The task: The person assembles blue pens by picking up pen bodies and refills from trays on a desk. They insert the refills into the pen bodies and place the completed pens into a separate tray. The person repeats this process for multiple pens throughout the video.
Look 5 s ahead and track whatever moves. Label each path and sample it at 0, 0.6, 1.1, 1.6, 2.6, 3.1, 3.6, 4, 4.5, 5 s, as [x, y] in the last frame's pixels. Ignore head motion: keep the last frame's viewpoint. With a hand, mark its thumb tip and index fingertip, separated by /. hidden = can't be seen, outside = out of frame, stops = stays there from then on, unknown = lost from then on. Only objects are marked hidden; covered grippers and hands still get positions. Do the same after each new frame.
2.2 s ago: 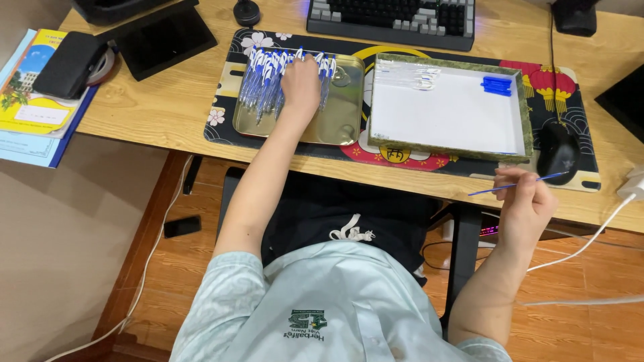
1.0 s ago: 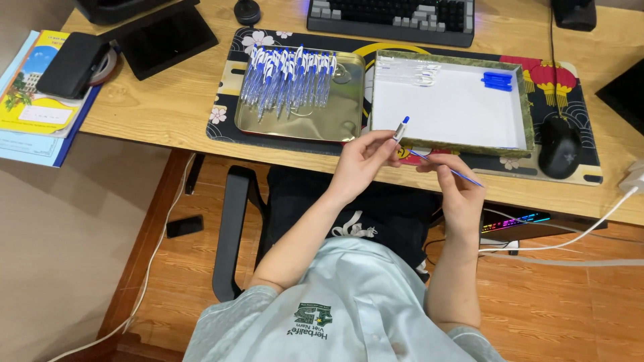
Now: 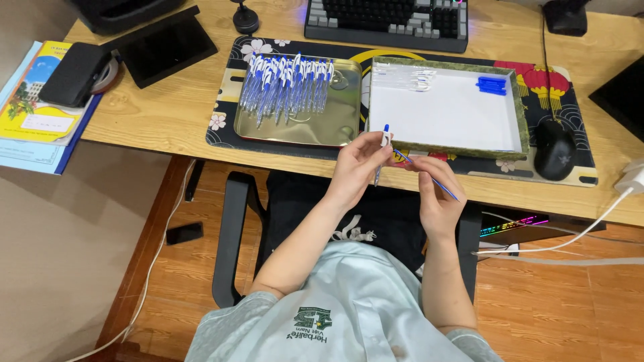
thin blue pen refill: [428, 176] [415, 177] [433, 174] [413, 167] [452, 161] [482, 158] [499, 158] [503, 160] [508, 162] [457, 159]
clear pen body with white clip: [381, 156] [388, 154] [395, 166] [396, 170] [436, 154] [464, 147] [479, 146] [482, 148] [492, 147] [441, 151]
blue pen plunger: [386, 130] [386, 128] [403, 144] [388, 140] [412, 83] hidden hidden hidden hidden [490, 89]
left hand: [391, 147]/[391, 135] [390, 145]/[386, 133] [402, 162]/[399, 143] [400, 163]/[393, 136] [417, 77]/[419, 71] [486, 108]/[488, 108] [505, 83]/[505, 88] [505, 83]/[507, 87] [523, 79]/[518, 80] [439, 121]/[455, 126]
right hand: [420, 170]/[412, 163] [408, 168]/[403, 160] [416, 168]/[409, 163] [403, 171]/[388, 171] [439, 162]/[434, 158] [467, 157]/[463, 149] [482, 157]/[476, 151] [485, 159]/[479, 152] [493, 158]/[486, 148] [443, 156]/[441, 150]

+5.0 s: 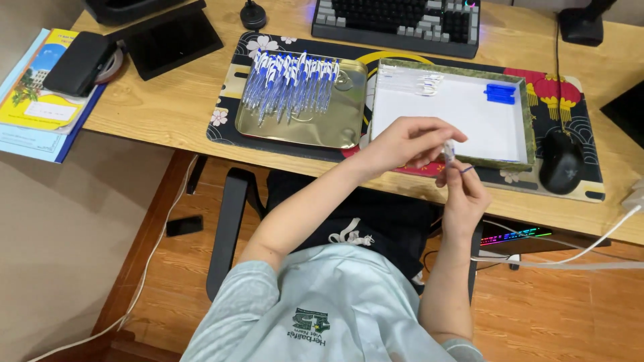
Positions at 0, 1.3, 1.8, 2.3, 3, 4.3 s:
thin blue pen refill: [465, 170] [434, 158] [536, 64] [419, 78] [410, 112] [397, 90]
clear pen body with white clip: [449, 161] [418, 155] [502, 64] [405, 85] [405, 91] [405, 91]
thin blue pen refill: hidden [399, 180] [380, 149] [357, 138] [364, 140] [365, 139]
left hand: [449, 131]/[465, 137] [393, 188]/[398, 179] [371, 173]/[377, 166] [352, 157]/[358, 153] [353, 162]/[358, 154] [354, 163]/[360, 158]
right hand: [451, 166]/[449, 159] [412, 164]/[412, 156] [499, 66]/[501, 65] [412, 84]/[415, 84] [409, 121]/[405, 113] [380, 93]/[368, 103]

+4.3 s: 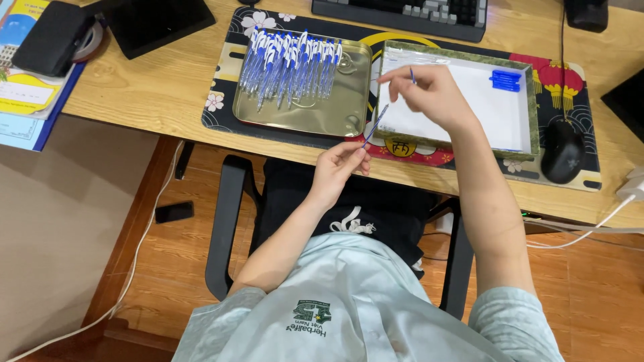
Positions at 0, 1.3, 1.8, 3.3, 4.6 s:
thin blue pen refill: [413, 76] [394, 116] [398, 110] [532, 163] [506, 178]
thin blue pen refill: [374, 128] [373, 131] [372, 132] hidden [490, 153]
left hand: [363, 153]/[368, 148] [352, 146]/[357, 139] [350, 146]/[356, 138] [499, 149]/[468, 149] [330, 73]/[333, 67]
right hand: [394, 79]/[379, 90] [386, 131]/[381, 124] [392, 124]/[389, 122] [521, 163]/[504, 153] [512, 167]/[490, 168]

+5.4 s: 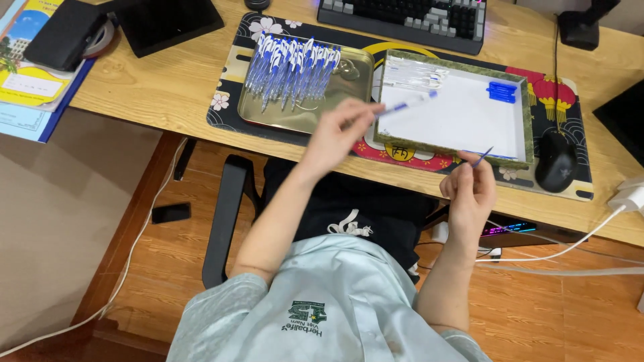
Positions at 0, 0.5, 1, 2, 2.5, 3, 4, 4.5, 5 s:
thin blue pen refill: [479, 160] [416, 182] [427, 181] [412, 187] [427, 177] [390, 178] [446, 184] [471, 172] [497, 172]
clear pen body with white clip: [401, 107] [393, 182] [376, 168] [377, 177] [377, 182] [373, 178] [426, 172] [451, 160] [478, 159]
blue pen plunger: [431, 95] [409, 173] [388, 149] [383, 155] [359, 148] [359, 161] [474, 120] hidden hidden
left hand: [371, 116]/[382, 105] [385, 181]/[398, 184] [376, 166]/[381, 156] [380, 174]/[381, 159] [370, 166]/[371, 147] [361, 156]/[375, 152] [468, 119]/[481, 112] [506, 106]/[507, 109] [519, 103]/[517, 105]
right hand: [467, 167]/[459, 155] [399, 182]/[399, 180] [419, 172]/[402, 167] [394, 178]/[384, 171] [418, 170]/[395, 183] [385, 184]/[369, 188] [433, 182]/[422, 172] [459, 172]/[450, 162] [484, 169]/[477, 160]

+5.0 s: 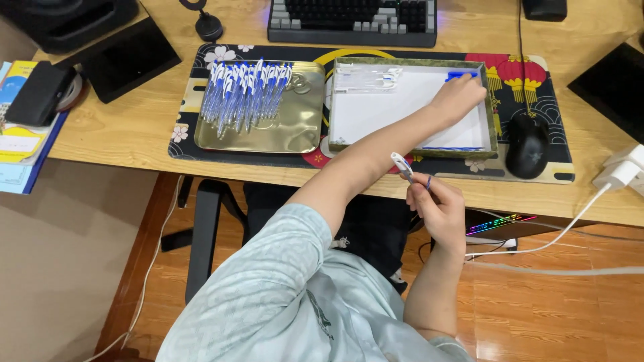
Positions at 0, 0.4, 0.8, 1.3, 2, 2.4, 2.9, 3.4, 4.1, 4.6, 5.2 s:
thin blue pen refill: [428, 183] [439, 182] [462, 187] [462, 178] [524, 118] [511, 116] [480, 129] [506, 128] [529, 134] [339, 202] [352, 171]
clear pen body with white clip: [406, 171] [417, 169] [440, 171] [445, 165] [264, 176] [271, 178] [271, 207] [276, 208] [283, 214] [303, 197] [328, 178]
black computer mouse: [526, 146] [526, 146] [526, 146] [526, 146] [518, 156] [515, 158] [510, 155] [503, 153] [477, 164] stops
left hand: [475, 98]/[473, 100] [460, 95]/[469, 97] [476, 92]/[484, 96] [444, 144]/[452, 157] [270, 183]/[275, 171] [274, 185]/[278, 172] [277, 193]/[285, 175] [281, 192]/[289, 175] [281, 189]/[283, 179] [272, 178]/[277, 168] [297, 187]/[300, 175]
right hand: [415, 181]/[406, 173] [426, 183]/[414, 173] [447, 183]/[431, 176] [451, 176]/[431, 168] [519, 127]/[516, 130] [506, 121]/[506, 137] [477, 130]/[467, 123] [507, 135]/[510, 128] [517, 139]/[501, 131] [337, 208]/[325, 205] [331, 179]/[329, 170]

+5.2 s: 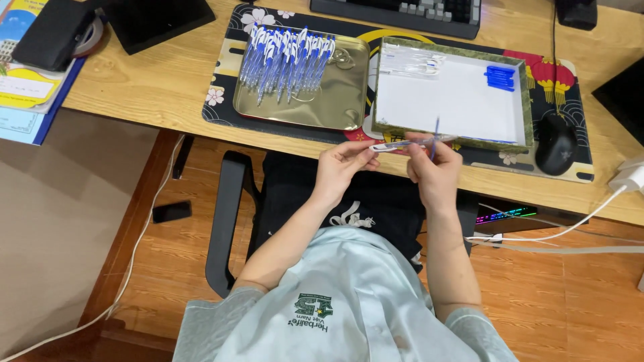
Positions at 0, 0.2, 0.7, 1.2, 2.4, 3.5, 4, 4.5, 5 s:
thin blue pen refill: [435, 139] [419, 126] [469, 87] [554, 30] [410, 55] [409, 74] [400, 106] [402, 104] [417, 106]
clear pen body with white clip: [408, 144] [406, 127] [455, 86] [514, 43] [403, 73] [409, 71] stops
thin blue pen refill: hidden [383, 149] [395, 137] [382, 124] [357, 114] [356, 113] [354, 111] [358, 111] [388, 122]
left hand: [372, 151]/[374, 140] [378, 154]/[380, 145] [378, 157]/[381, 149] [366, 150]/[369, 146] [350, 139]/[356, 136] [346, 134]/[351, 130] [347, 133]/[352, 129] [347, 135]/[352, 130] [366, 144]/[368, 138]
right hand: [411, 145]/[408, 136] [400, 137]/[392, 131] [445, 92]/[432, 86] [535, 20]/[518, 22] [412, 64]/[415, 54] [394, 90]/[392, 84] [399, 123]/[399, 119] [399, 110]/[394, 114] [402, 118]/[396, 102]

